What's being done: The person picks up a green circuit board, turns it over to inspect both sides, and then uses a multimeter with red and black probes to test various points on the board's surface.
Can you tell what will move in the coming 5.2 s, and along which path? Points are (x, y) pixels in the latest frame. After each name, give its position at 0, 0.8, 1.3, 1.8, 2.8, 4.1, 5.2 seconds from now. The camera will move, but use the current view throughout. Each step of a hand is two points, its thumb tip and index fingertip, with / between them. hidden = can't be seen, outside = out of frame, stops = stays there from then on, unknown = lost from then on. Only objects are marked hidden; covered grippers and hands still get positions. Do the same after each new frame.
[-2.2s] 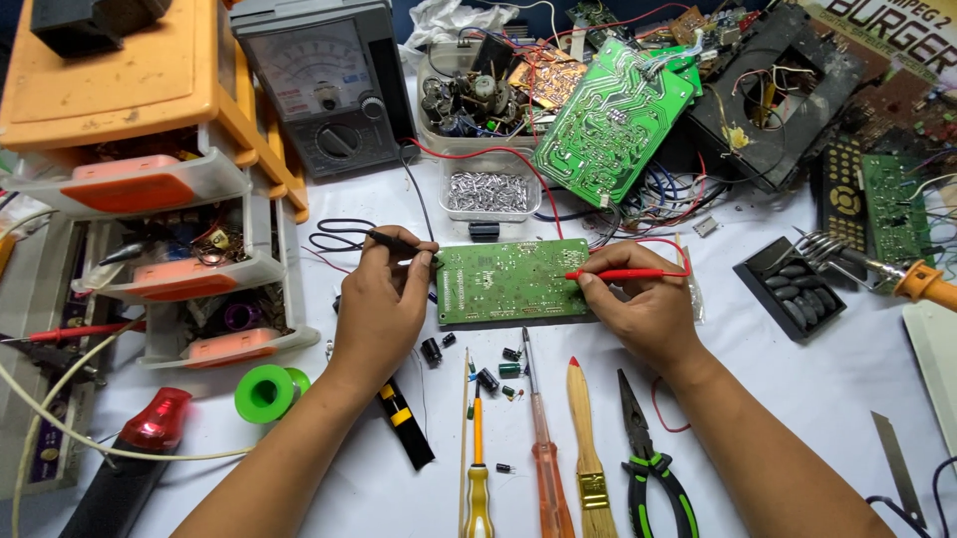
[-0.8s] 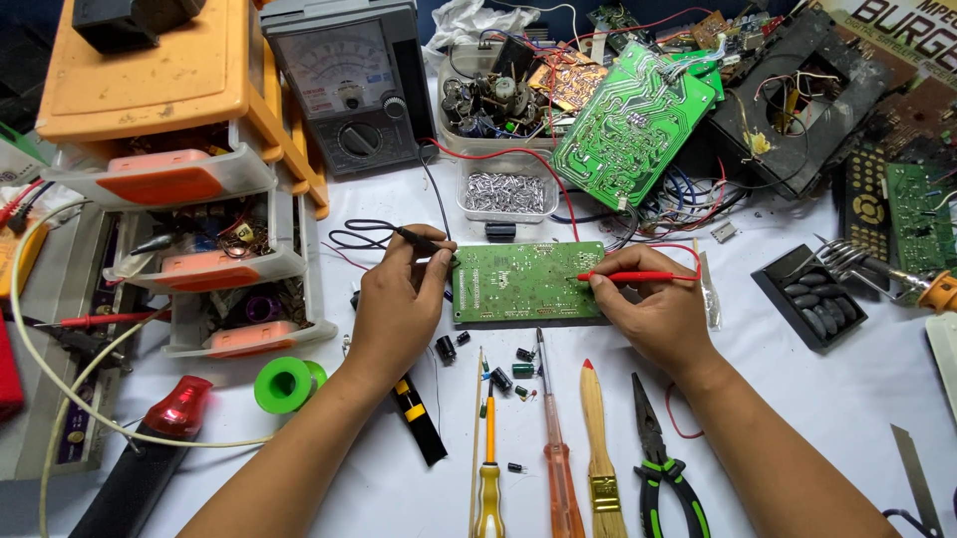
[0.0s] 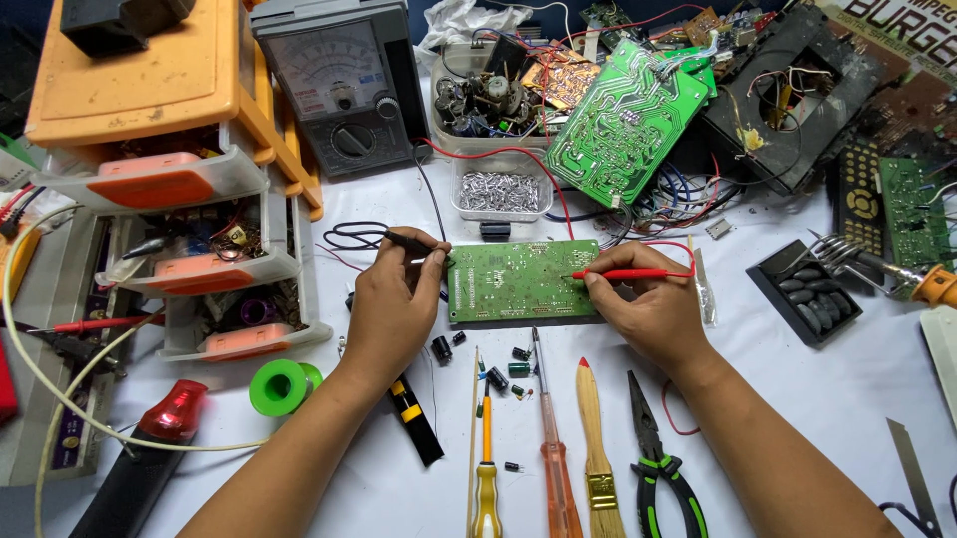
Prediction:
red multimeter probe: (627, 273) (636, 273) (633, 272) (632, 272) (632, 272) (646, 266) (654, 260)
right hand: (588, 280)/(590, 268) (598, 274)/(601, 265) (595, 277)/(596, 267) (592, 279)/(594, 266) (593, 278)/(593, 267) (608, 271)/(611, 263) (618, 263)/(621, 257)

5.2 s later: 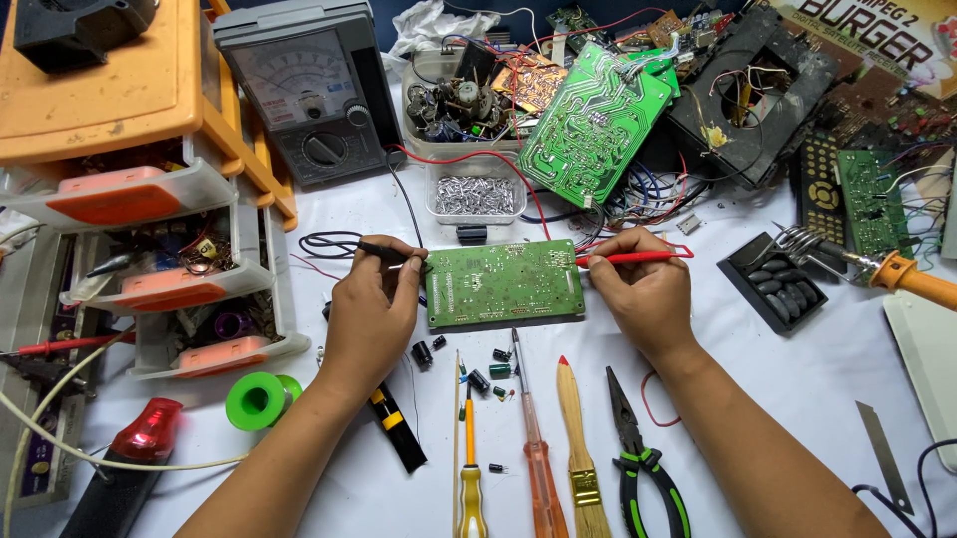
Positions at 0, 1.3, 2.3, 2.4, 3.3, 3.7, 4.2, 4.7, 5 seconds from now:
red multimeter probe: (627, 257) (623, 259) (627, 261) (628, 260) (643, 244) (624, 286) (596, 388) stops
black multimeter probe: (389, 253) (389, 253) (389, 254) (389, 253) (382, 252) (370, 247) (371, 246) (367, 247) (362, 244)
left hand: (409, 262)/(411, 254) (410, 262)/(412, 255) (409, 262)/(411, 254) (409, 263)/(411, 255) (401, 255)/(399, 250) (392, 255)/(388, 247) (391, 254)/(386, 245) (384, 254)/(380, 247) (382, 252)/(379, 248)
right hand: (592, 261)/(595, 255) (589, 264)/(591, 256) (597, 267)/(598, 260) (597, 267)/(597, 260) (630, 251)/(630, 231) (605, 279)/(625, 250) (574, 293)/(579, 265) (524, 325)/(510, 260) (519, 326)/(520, 269)

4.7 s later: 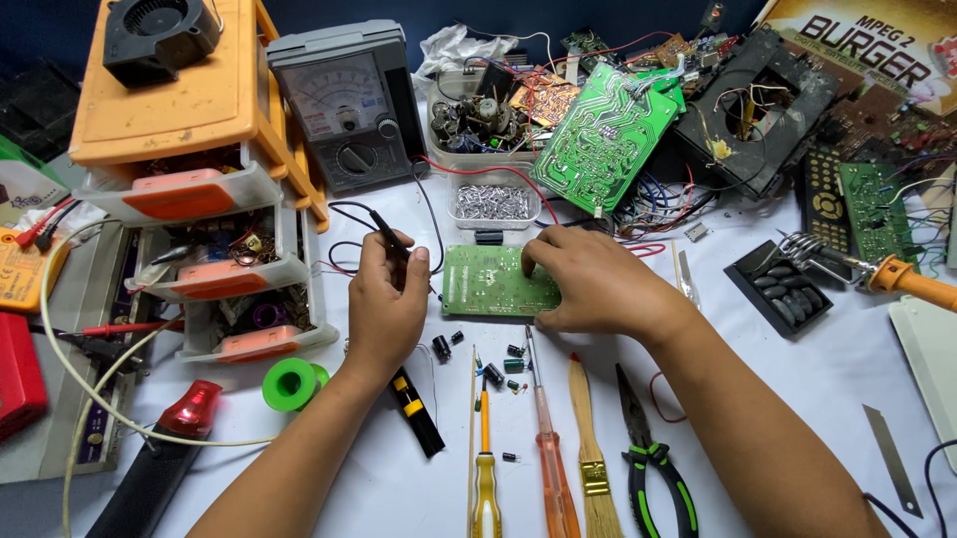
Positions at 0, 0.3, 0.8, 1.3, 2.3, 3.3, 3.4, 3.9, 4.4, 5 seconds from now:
small olive-green circuit board: (514, 284) (515, 276) (520, 226) (499, 249) stops
red multimeter probe: (607, 336) (607, 336) (607, 336) (607, 336) (607, 336) (607, 336) (607, 336) (599, 327) (648, 191) (559, 179)
black multimeter probe: (398, 245) (394, 242) (379, 238) (419, 249) (431, 258) (433, 260) (433, 258) (423, 253) stops
left hand: (413, 252)/(409, 246) (412, 249)/(408, 246) (402, 241)/(395, 237) (442, 261)/(433, 252) (448, 272)/(452, 268) (450, 275)/(456, 270) (447, 273)/(452, 267) (440, 263)/(445, 257) (433, 256)/(437, 251) (436, 260)/(441, 249)
right hand: (540, 322)/(528, 262) (535, 323)/(537, 270) (516, 286)/(556, 244) (495, 273)/(531, 253) (533, 259)/(527, 246) (575, 268)/(561, 255) (580, 284)/(565, 272) (608, 327)/(599, 311) (648, 185)/(637, 170) (561, 163)/(560, 170)

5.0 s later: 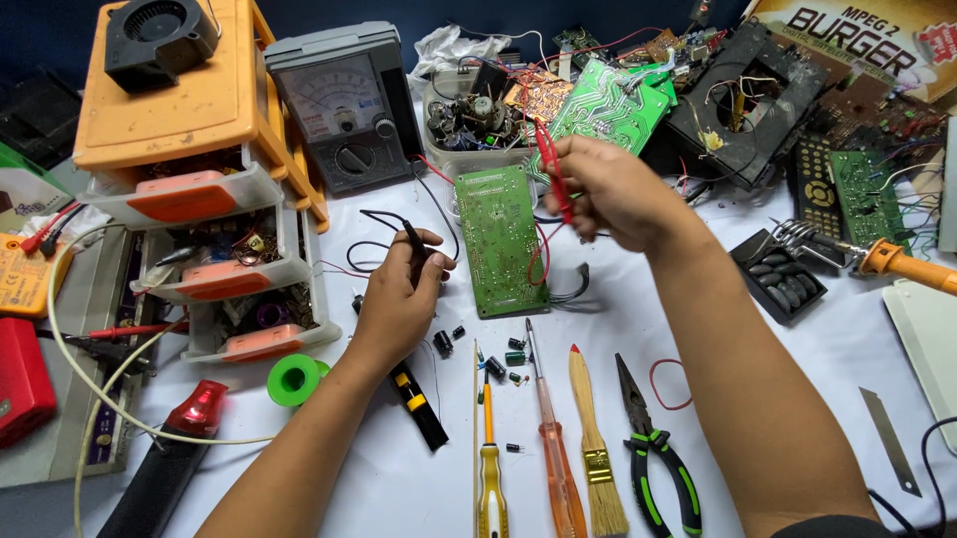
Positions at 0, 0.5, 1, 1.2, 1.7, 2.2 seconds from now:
red multimeter probe: (553, 172) (552, 69) (511, 105) stops
black multimeter probe: (419, 247) (401, 233) (416, 234) stops
left hand: (436, 257)/(440, 246) (415, 250)/(396, 210) (410, 251)/(369, 203) (417, 251)/(383, 202) (426, 255)/(415, 214) (441, 270)/(450, 237)
right hand: (556, 157)/(555, 164) (564, 44)/(556, 35) (512, 86)/(507, 65) (517, 131)/(505, 120) (825, 301)/(816, 315) outside

